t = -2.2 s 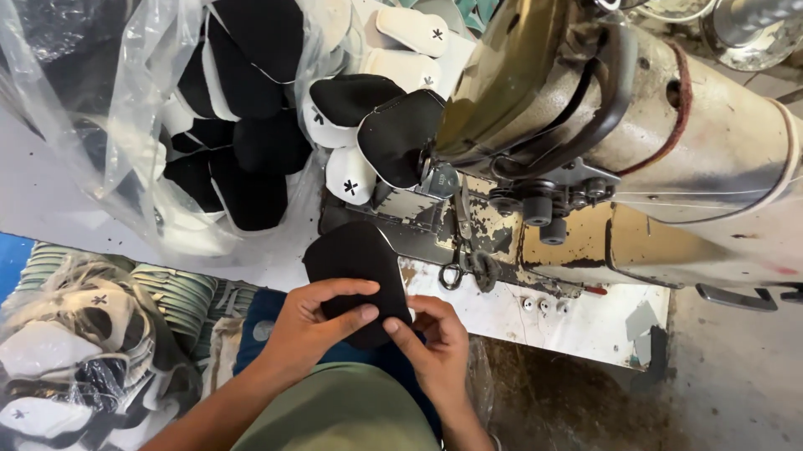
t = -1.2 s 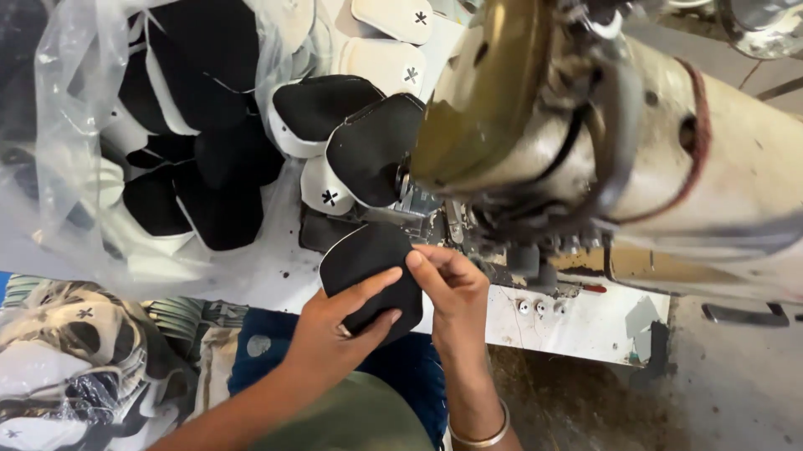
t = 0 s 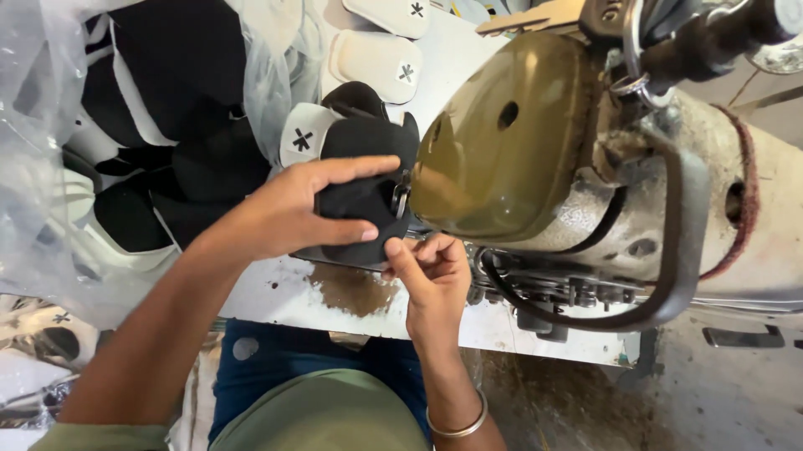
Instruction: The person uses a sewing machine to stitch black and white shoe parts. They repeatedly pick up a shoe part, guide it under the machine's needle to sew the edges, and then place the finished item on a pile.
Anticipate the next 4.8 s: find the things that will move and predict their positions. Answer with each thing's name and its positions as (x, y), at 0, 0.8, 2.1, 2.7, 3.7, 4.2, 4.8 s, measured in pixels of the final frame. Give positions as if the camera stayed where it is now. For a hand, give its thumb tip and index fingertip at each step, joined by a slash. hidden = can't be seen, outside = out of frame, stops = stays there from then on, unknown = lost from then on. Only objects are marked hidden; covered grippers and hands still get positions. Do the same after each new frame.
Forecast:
black and white shoe tongue: (361, 190) (331, 190) (366, 191) (336, 185) stops
black and white shoe tongue: hidden hidden (245, 172) (194, 186) (308, 323) (323, 317) (356, 295)
left hand: (371, 237)/(396, 164) (354, 227)/(331, 180) (378, 239)/(375, 200) (209, 209)/(159, 180) (301, 344)/(320, 304) (325, 355)/(340, 309) (374, 346)/(378, 286)
right hand: (396, 247)/(423, 254) (398, 237)/(430, 246) (597, 309)/(634, 321) (635, 326)/(650, 325) (349, 362)/(343, 337) (348, 366)/(375, 302) (400, 284)/(390, 265)

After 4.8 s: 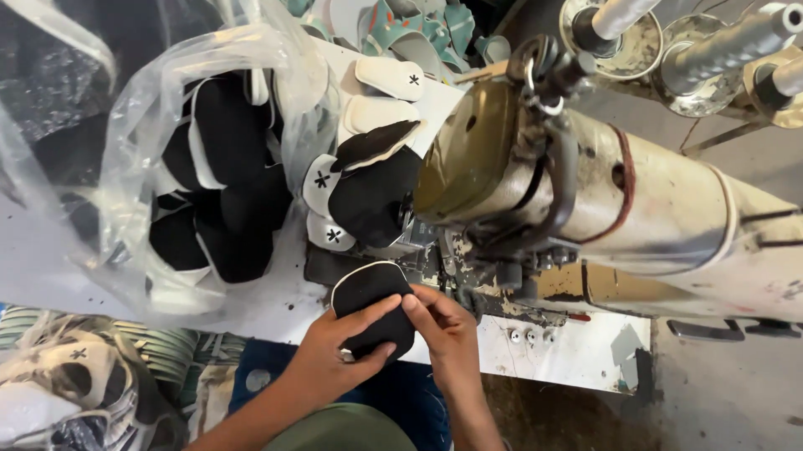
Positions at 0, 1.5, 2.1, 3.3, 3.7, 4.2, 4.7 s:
black and white shoe tongue: (373, 311) (378, 207) (359, 234) (391, 207) stops
black and white shoe tongue: hidden hidden hidden hidden (223, 175) (198, 216) (319, 327)
left hand: (388, 352)/(392, 299) (387, 245)/(396, 176) (352, 243)/(343, 213) (394, 239)/(396, 211) (239, 176)/(179, 149) (177, 235)/(166, 215) (302, 347)/(297, 307)
right hand: (409, 300)/(400, 287) (410, 256)/(428, 275) (410, 258)/(431, 277) (638, 315)/(675, 339) (630, 336)/(649, 338) (348, 356)/(363, 331) (346, 351)/(342, 330)

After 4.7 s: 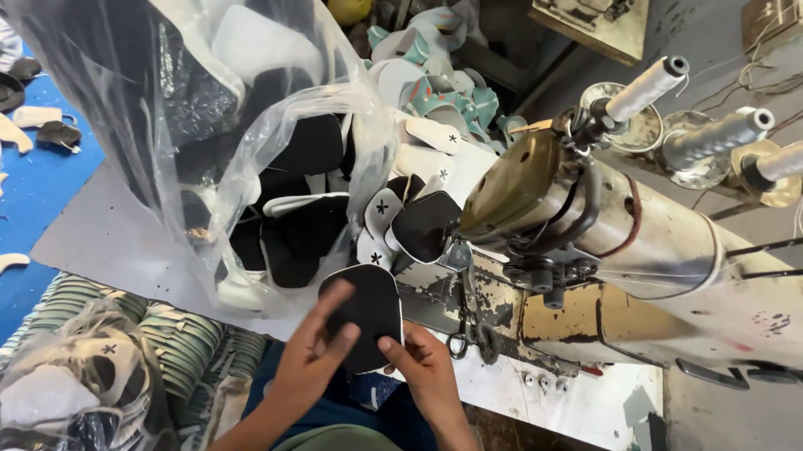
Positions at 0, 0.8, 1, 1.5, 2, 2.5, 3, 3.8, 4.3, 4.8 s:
black and white shoe tongue: (364, 317) (373, 324) (370, 327) (388, 349) (411, 289) (418, 256) (428, 235) (405, 241) (409, 262) (420, 243)
left hand: (351, 330)/(349, 296) (376, 348)/(390, 328) (382, 361)/(389, 337) (400, 395)/(411, 351) (439, 330)/(430, 280) (433, 302)/(440, 247) (433, 277)/(450, 224) (399, 244)/(392, 219) (412, 305)/(409, 284) (431, 277)/(426, 252)
right hand: (385, 342)/(380, 326) (405, 366)/(402, 351) (398, 372)/(399, 366) (421, 361)/(418, 347) (444, 283)/(447, 280) (437, 293)/(453, 292) (442, 281)/(458, 288) (448, 270)/(466, 289) (440, 284)/(458, 294) (448, 291)/(464, 292)

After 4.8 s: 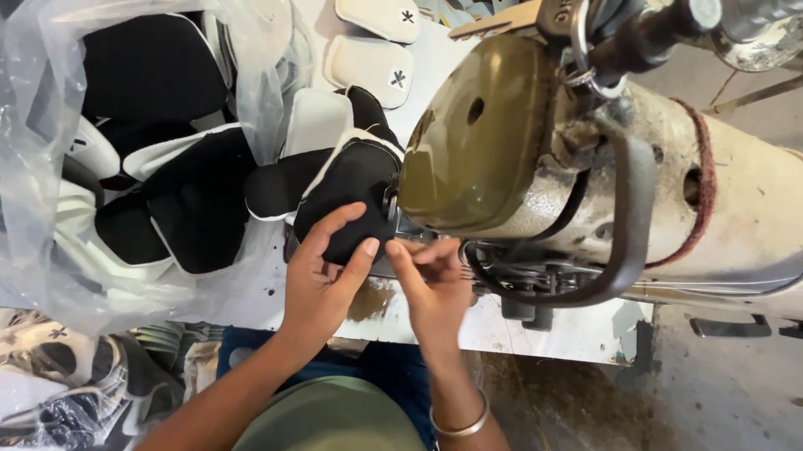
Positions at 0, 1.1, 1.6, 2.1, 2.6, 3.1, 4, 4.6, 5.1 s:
black and white shoe tongue: (349, 200) (356, 162) stops
black and white shoe tongue: hidden (184, 147) (207, 198) (330, 351) (339, 341) (362, 316) (359, 246) (347, 216) (354, 181)
left hand: (370, 246)/(362, 208) (312, 216)/(313, 191) (196, 261)/(179, 239) (323, 408)/(321, 335) (338, 405)/(357, 349) (381, 375)/(388, 315) (388, 304)/(375, 231) (350, 275)/(371, 203) (356, 232)/(382, 163)

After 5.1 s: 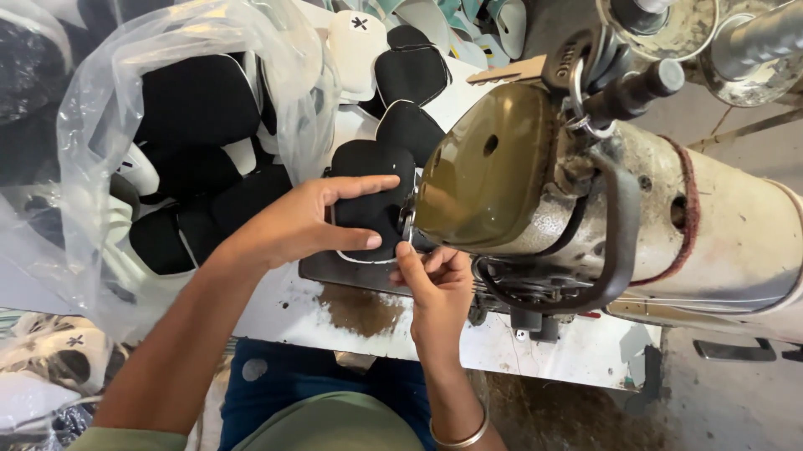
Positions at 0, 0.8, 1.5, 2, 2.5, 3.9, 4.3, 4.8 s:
black and white shoe tongue: (373, 200) (345, 237) (357, 227) (369, 184) (375, 190) stops
black and white shoe tongue: hidden hidden hidden hidden (194, 119) (342, 339) (363, 354) (371, 289)
left hand: (375, 246)/(398, 185) (346, 268)/(335, 235) (376, 277)/(371, 240) (384, 231)/(388, 203) (259, 165)/(219, 115) (335, 360)/(342, 324) (371, 411)/(381, 355) (406, 334)/(386, 270)
right hand: (408, 251)/(428, 264) (415, 251)/(433, 266) (415, 274)/(435, 274) (692, 332)/(716, 349) unknown

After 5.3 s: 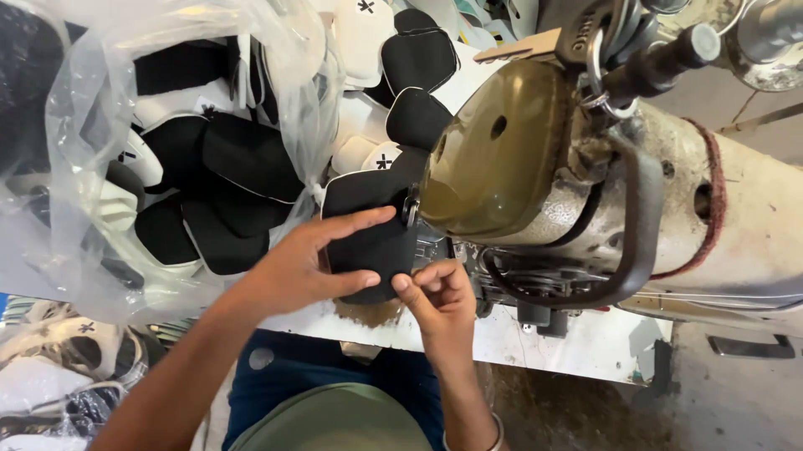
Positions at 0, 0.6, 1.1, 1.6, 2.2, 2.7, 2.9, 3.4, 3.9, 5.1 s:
black and white shoe tongue: (370, 234) (367, 190) (334, 212) (345, 238) (363, 200) (368, 189) stops
black and white shoe tongue: (251, 157) (251, 157) (251, 157) (251, 157) (251, 157) (251, 157) (225, 169) (323, 302) (356, 360) (354, 338)
left hand: (372, 281)/(388, 211) (368, 232)/(393, 169) (366, 262)/(349, 213) (354, 280)/(345, 250) (388, 254)/(382, 217) (360, 232)/(356, 197) (230, 178)/(131, 147) (284, 347)/(271, 325) (336, 408)/(360, 380) (363, 394)/(373, 351)
right hand: (400, 283)/(421, 281) (400, 247)/(424, 259) (400, 252)/(432, 261) (413, 246)/(435, 259) (454, 279)/(483, 269) (669, 327)/(686, 342) (637, 347)/(650, 358) (342, 330)/(325, 313) (381, 319)/(350, 329) (395, 347)/(393, 328)

